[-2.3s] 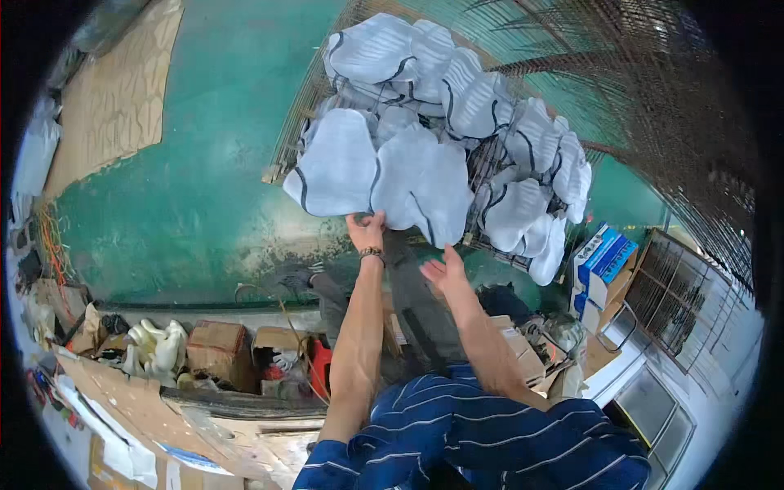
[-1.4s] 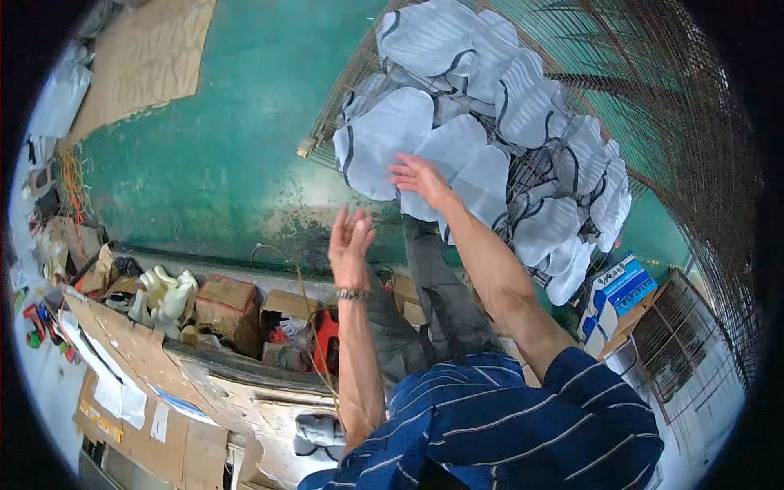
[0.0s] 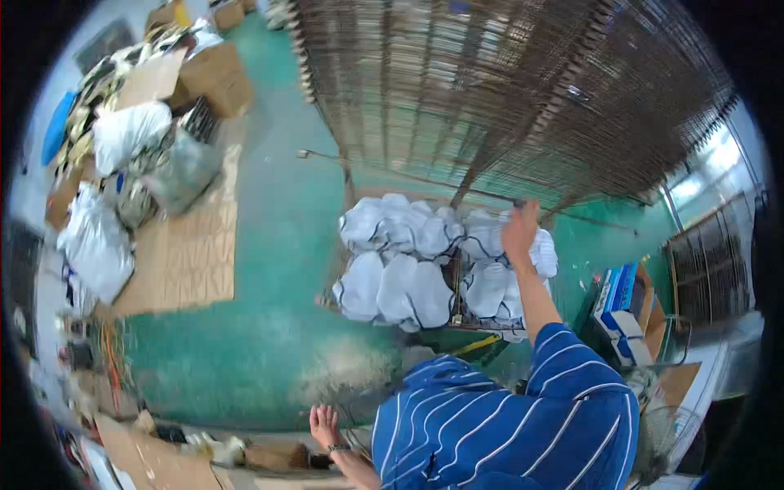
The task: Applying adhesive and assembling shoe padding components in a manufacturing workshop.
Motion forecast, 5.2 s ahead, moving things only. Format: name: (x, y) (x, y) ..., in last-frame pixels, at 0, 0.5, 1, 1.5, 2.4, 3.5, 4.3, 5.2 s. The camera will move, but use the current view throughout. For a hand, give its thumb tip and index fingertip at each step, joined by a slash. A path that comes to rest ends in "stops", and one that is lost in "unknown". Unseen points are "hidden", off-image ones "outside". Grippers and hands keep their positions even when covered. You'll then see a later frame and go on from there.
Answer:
wire drying rack shelf: (459, 190) (521, 320) stops
left hand: (318, 410)/(312, 405) (325, 464)/(318, 459) outside outside/(434, 476) outside (327, 487)/outside outside (435, 409)/(445, 409)
right hand: (512, 224)/(514, 212) (451, 349)/(452, 342) (312, 377)/(317, 373) (329, 450)/(329, 446) (327, 418)/(325, 414) outside outside outside

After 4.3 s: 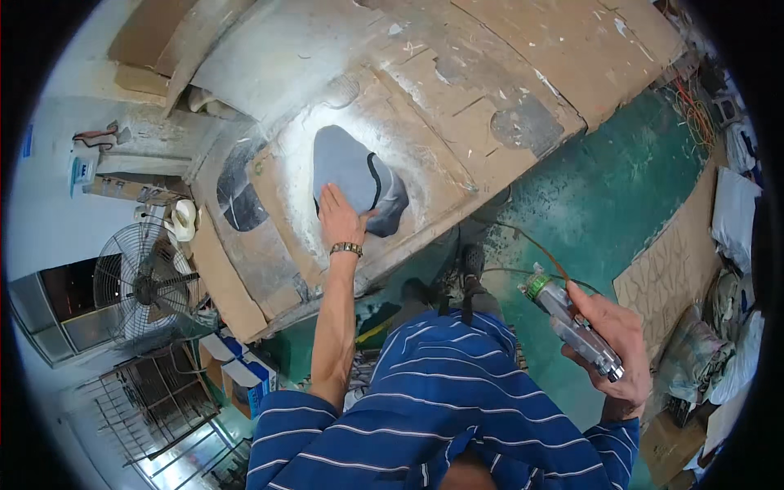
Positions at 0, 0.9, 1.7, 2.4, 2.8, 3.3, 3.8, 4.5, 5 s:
metal spray gun with green nozzle: (571, 325) (362, 334) (259, 439) (472, 442) (602, 345) (578, 283) (497, 311) (508, 360) (568, 342)
left hand: (372, 211)/(327, 183) (376, 325)/(368, 319) (368, 330)/(371, 330) (388, 336)/(388, 331) (389, 334)/(390, 333) (390, 338)/(390, 337) (397, 339)/(398, 337) (365, 299)/(362, 295) (335, 219)/(319, 207)
right hand: (557, 358)/(571, 283) (406, 354)/(356, 285) (280, 452)/(241, 409) (494, 444)/(486, 398) (601, 368)/(601, 294) (576, 317)/(568, 233) (516, 342)/(510, 241) (525, 355)/(500, 294) (576, 354)/(569, 288)

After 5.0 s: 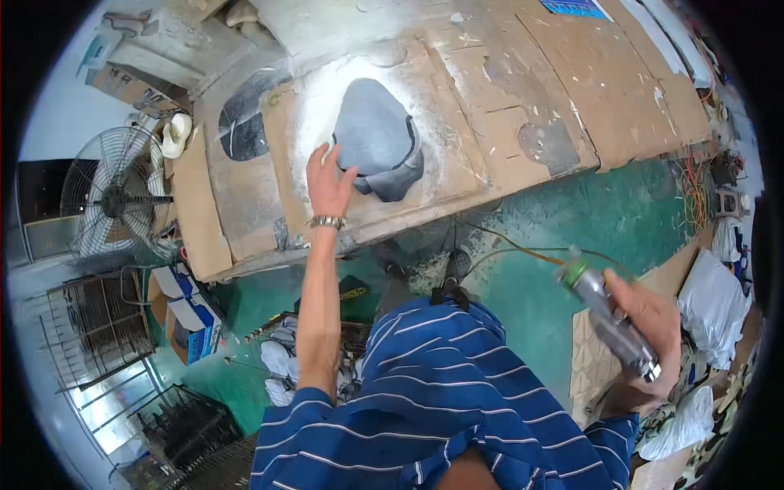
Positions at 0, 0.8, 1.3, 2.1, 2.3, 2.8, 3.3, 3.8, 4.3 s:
metal spray gun with green nozzle: (608, 316) (615, 314) (619, 329) (545, 313) (445, 342) (299, 411) (313, 448) (317, 456) (415, 455)
grey fabric shoe pad: (372, 126) (409, 18) (483, 77) stops
left hand: (350, 168)/(338, 152) (381, 3)/outside (491, 158)/(485, 129) (358, 313)/(362, 314) (350, 295)/(354, 293) stops
right hand: (600, 336)/(610, 272) (606, 336)/(624, 279) (616, 359)/(626, 297) (533, 347)/(557, 250) (431, 367)/(460, 264) (320, 423)/(277, 368) (331, 450)/(292, 415) (338, 466)/(302, 430) (416, 459)/(418, 429)

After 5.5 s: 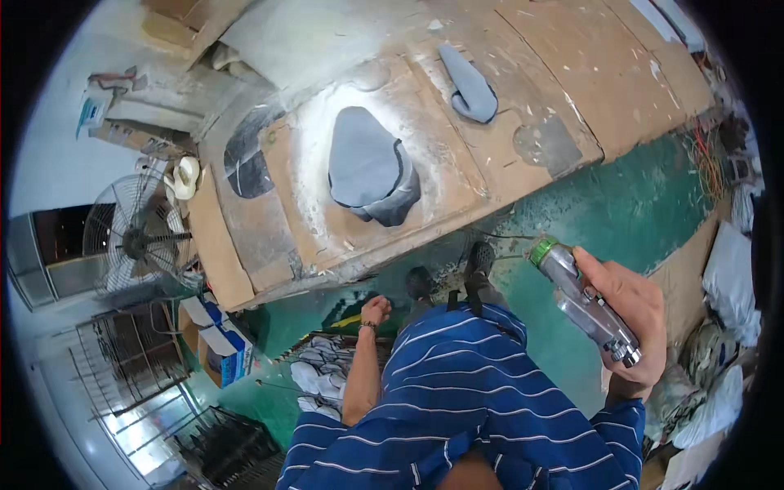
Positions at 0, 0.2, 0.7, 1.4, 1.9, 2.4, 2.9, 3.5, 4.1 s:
metal spray gun with green nozzle: (583, 301) (529, 327) (494, 358) (507, 391) (587, 349) (574, 371) (620, 321) (624, 311) (535, 307)
grey fabric shoe pad: (363, 157) (363, 157) (363, 157) (363, 157) (363, 157) (366, 151) (427, 16) (507, 76) (507, 76)
left hand: (385, 298)/(387, 297) (386, 315)/(389, 315) (382, 321)/(385, 317) (338, 266)/(333, 260) (349, 198)/(339, 183) (338, 174)/(333, 167) (410, 12)/(397, 3) (488, 225)/(489, 214) (376, 335)/(381, 333)
right hand: (580, 347)/(583, 250) (537, 342)/(519, 263) (505, 373)/(496, 287) (515, 390)/(504, 333) (575, 372)/(587, 302) (579, 382)/(585, 323) (615, 352)/(628, 291) (630, 332)/(623, 277) (533, 335)/(536, 243)

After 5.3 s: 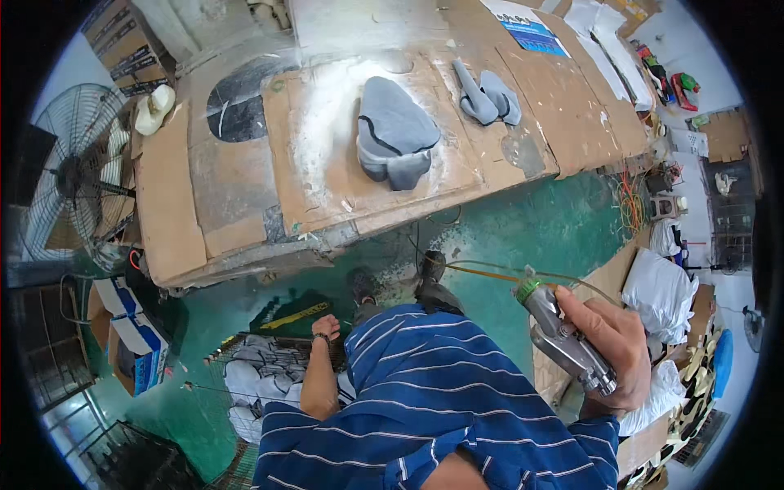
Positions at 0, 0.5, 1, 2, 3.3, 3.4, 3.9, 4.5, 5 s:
metal spray gun with green nozzle: (561, 334) (629, 264) (630, 214) (624, 205) (622, 219) (618, 223) (620, 229) (632, 204) (589, 184)
grey fabric shoe pad: (397, 115) (397, 115) (397, 115) (397, 115) (468, 20) (491, 18) (525, 98) stops
left hand: (331, 315)/(334, 315) (383, 161)/(363, 139) (370, 157)/(352, 144) (327, 201)/(325, 193) outside (515, 7)/outside (526, 164)/(522, 151) (364, 332)/(368, 334) (335, 295)/(338, 293)
right hand: (558, 349)/(569, 284) (634, 282)/(621, 238) (636, 235)/(624, 190) (628, 214)/(612, 169) (623, 237)/(623, 199) (619, 243)/(621, 205) (622, 248)/(620, 211) (636, 221)/(624, 184) (591, 206)/(580, 148)

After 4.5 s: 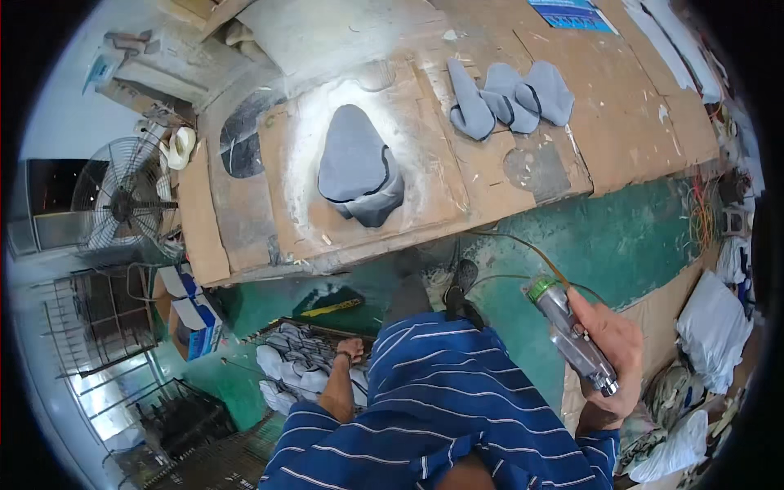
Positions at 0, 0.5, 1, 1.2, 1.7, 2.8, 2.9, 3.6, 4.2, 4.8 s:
metal spray gun with green nozzle: (570, 333) (351, 349) (230, 386) (237, 409) (336, 442) (556, 332) (554, 328) (488, 354) (489, 359) (555, 363)
left hand: (360, 341)/(363, 344) (341, 305)/(343, 303) (346, 316)/(349, 314) (346, 313)/(350, 311) (329, 279)/(332, 276) (331, 190)/(323, 174) (331, 189)/(323, 172) (319, 277)/(312, 269) (309, 230)/(303, 217) (335, 190)/(330, 184)
right hand: (563, 364)/(572, 292) (354, 372)/(350, 297) (244, 401)/(211, 345) (253, 425)/(219, 375) (347, 454)/(324, 409) (551, 364)/(560, 288) (548, 359)/(559, 282) (482, 375)/(480, 307) (486, 373)/(477, 311) (552, 382)/(564, 320)

